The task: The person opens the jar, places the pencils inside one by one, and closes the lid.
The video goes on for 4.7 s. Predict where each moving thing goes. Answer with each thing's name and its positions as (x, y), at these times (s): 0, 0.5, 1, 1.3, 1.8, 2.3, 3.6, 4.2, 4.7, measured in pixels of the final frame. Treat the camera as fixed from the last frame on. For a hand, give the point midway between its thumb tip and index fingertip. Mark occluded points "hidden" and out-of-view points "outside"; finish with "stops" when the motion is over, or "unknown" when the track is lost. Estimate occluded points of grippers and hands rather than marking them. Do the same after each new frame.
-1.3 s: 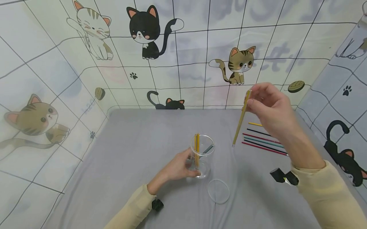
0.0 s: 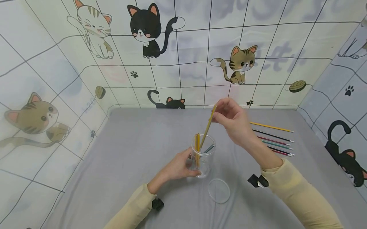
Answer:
olive-yellow pencil: (206, 131) (202, 148) stops
red striped pencil: (274, 151) (274, 151) (274, 151) (274, 151) (274, 151) (274, 151) (274, 151) (274, 151) (267, 149)
right hand: (217, 112) (217, 115) (232, 117) (242, 121) (249, 126) (257, 130) (256, 138) (253, 140) (249, 141)

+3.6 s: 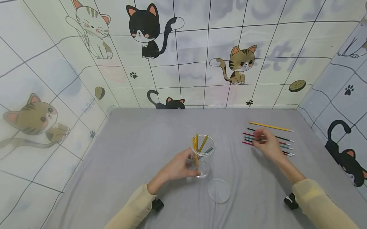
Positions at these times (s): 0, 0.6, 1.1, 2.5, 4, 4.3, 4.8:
red striped pencil: (252, 145) (252, 145) (265, 149) (259, 137) (217, 123) (209, 132) (203, 138)
right hand: (256, 138) (253, 140) (249, 141) (259, 116) (233, 100) (223, 112) (214, 122)

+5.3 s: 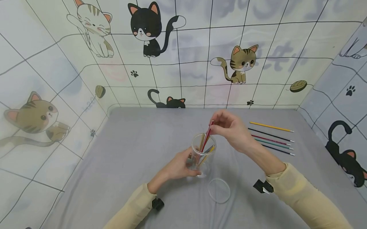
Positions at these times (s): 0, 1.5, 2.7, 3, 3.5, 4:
right hand: (214, 126) (255, 123) (262, 130) (263, 132) (261, 135) (259, 136)

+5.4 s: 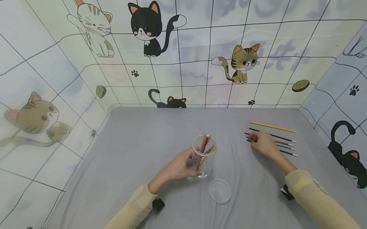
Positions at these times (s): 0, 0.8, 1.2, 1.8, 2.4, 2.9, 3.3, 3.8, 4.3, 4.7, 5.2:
dark navy striped pencil: (272, 148) (271, 147) (269, 147) (266, 145) (259, 142) (254, 138) (250, 134) (242, 129) (235, 118) (224, 113) (216, 122)
right hand: (254, 141) (256, 136) (258, 130) (259, 126) (255, 119) (253, 114) (250, 111) (247, 104) (246, 91) (238, 88) (226, 97)

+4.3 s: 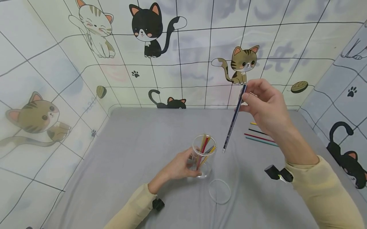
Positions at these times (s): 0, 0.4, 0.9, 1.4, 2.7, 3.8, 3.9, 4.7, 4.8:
dark navy striped pencil: (235, 118) (224, 113) (216, 122) (210, 132) (201, 156) stops
right hand: (246, 91) (238, 88) (225, 97) (215, 113) (228, 118) (246, 121) (247, 121) (255, 126) (256, 127)

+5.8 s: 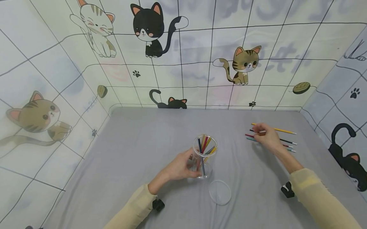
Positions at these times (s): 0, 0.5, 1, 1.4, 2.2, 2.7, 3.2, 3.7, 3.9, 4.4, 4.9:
teal pencil: (254, 140) (254, 140) (254, 140) (270, 145) (270, 143) (263, 138) (254, 138) (252, 136) (249, 126) (239, 115) (225, 115)
right hand: (257, 132) (256, 134) (255, 135) (254, 136) (256, 133) (255, 120) (252, 113) (251, 106) (251, 97) (248, 84) (236, 87)

